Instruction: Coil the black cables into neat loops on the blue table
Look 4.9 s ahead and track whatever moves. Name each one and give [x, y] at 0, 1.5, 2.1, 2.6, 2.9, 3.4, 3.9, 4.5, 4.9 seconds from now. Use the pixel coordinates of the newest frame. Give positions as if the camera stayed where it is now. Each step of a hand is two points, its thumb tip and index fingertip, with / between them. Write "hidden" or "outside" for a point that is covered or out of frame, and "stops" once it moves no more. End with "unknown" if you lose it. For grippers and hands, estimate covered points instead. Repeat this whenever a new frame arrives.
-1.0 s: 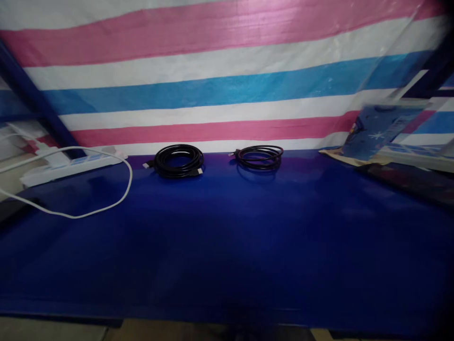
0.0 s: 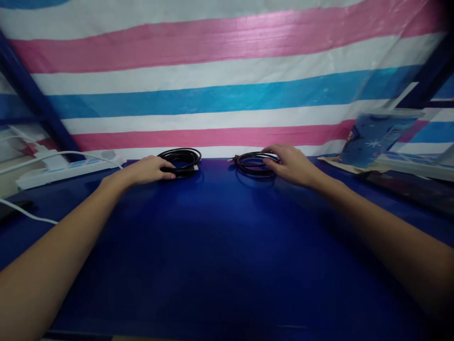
black HDMI cable: [179, 158] [209, 146] [225, 176] [228, 169] [237, 181] [215, 136] [233, 112] [241, 169] [232, 159]
left hand: [176, 174]/[178, 171] [198, 133]/[198, 152] [234, 152]/[230, 162] [226, 149]/[231, 144] [246, 155]/[241, 152] [196, 134]/[191, 137] unknown
right hand: [265, 157]/[260, 152] [245, 153]/[250, 151] [246, 171]/[226, 139] [243, 146]/[238, 160] [243, 156]/[237, 117] [222, 157]/[213, 151] [235, 131]/[227, 152] [241, 135]/[244, 141] [234, 147]/[234, 149]

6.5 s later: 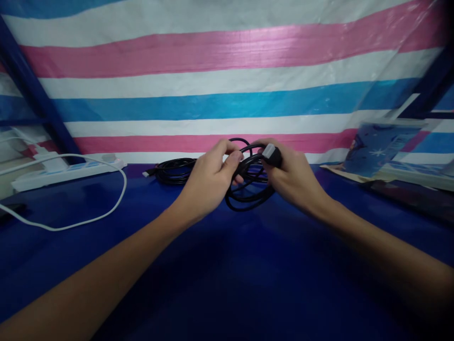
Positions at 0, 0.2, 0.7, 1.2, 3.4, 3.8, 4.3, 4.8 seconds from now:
black HDMI cable: [248, 177] [253, 184] [259, 166] [260, 178] [253, 157] [217, 171] [231, 191] [260, 178]
left hand: [244, 153]/[244, 159] [258, 151]/[255, 170] [222, 127]/[214, 125] [275, 157]/[274, 164] [264, 157]/[242, 188] [213, 151]/[202, 164] [233, 163]/[214, 173] [283, 185]/[243, 196]
right hand: [265, 163]/[248, 149] [267, 165]/[259, 164] [267, 137]/[267, 144] [263, 150]/[260, 128] [247, 160]/[250, 161] [217, 180]/[218, 173] [262, 145]/[245, 176] unknown

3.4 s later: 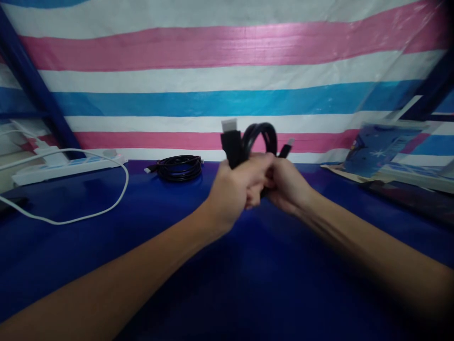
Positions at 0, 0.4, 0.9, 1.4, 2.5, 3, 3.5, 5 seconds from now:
black HDMI cable: [260, 154] [224, 168] [239, 187] [265, 175] [256, 161] [265, 165] [267, 168] [270, 167]
black HDMI cable: [179, 166] [179, 166] [179, 166] [179, 166] [179, 166] [179, 166] [179, 166] [154, 112]
left hand: [270, 155]/[249, 185] [217, 148]/[206, 161] [237, 161]/[219, 170] [288, 182]/[248, 193] [246, 154]/[244, 172] [251, 164]/[249, 157] [257, 155]/[244, 151] [116, 62]/[126, 93]
right hand: [251, 158]/[255, 159] [223, 177]/[223, 170] [269, 143]/[250, 173] unknown

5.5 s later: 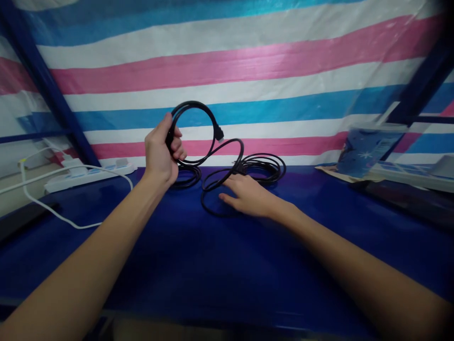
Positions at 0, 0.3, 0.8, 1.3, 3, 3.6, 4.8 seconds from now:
black HDMI cable: [202, 147] [213, 179] [237, 182] [242, 183] [238, 182] [224, 162] [253, 197]
left hand: [169, 114]/[180, 134] [197, 135]/[200, 149] [208, 164]/[205, 174] [224, 166]/[240, 153] [216, 165]/[220, 157] [219, 150]/[226, 155] [232, 196]/[251, 166]
right hand: [220, 196]/[217, 190] [213, 245]/[228, 240] [264, 131]/[261, 147] [259, 138]/[258, 153] [230, 163]/[230, 176] [212, 194]/[209, 177] [234, 197]/[223, 174]

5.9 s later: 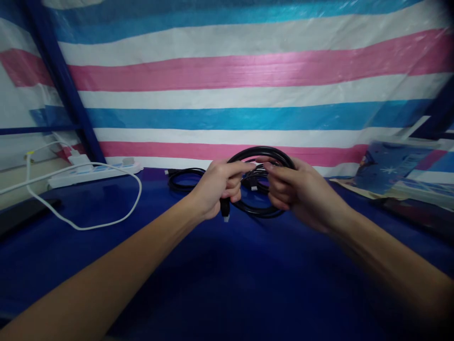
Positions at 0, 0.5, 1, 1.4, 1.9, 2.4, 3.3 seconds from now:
black HDMI cable: [260, 182] [243, 160] [242, 169] [259, 166] [268, 176] [257, 183] [262, 190]
left hand: [257, 166]/[234, 177] [237, 145]/[217, 163] unknown
right hand: [263, 165]/[258, 159] [262, 173]/[248, 166] [225, 206]/[218, 190] [267, 156]/[267, 156] [272, 167]/[273, 156] [261, 173]/[266, 185] [265, 169]/[265, 179]

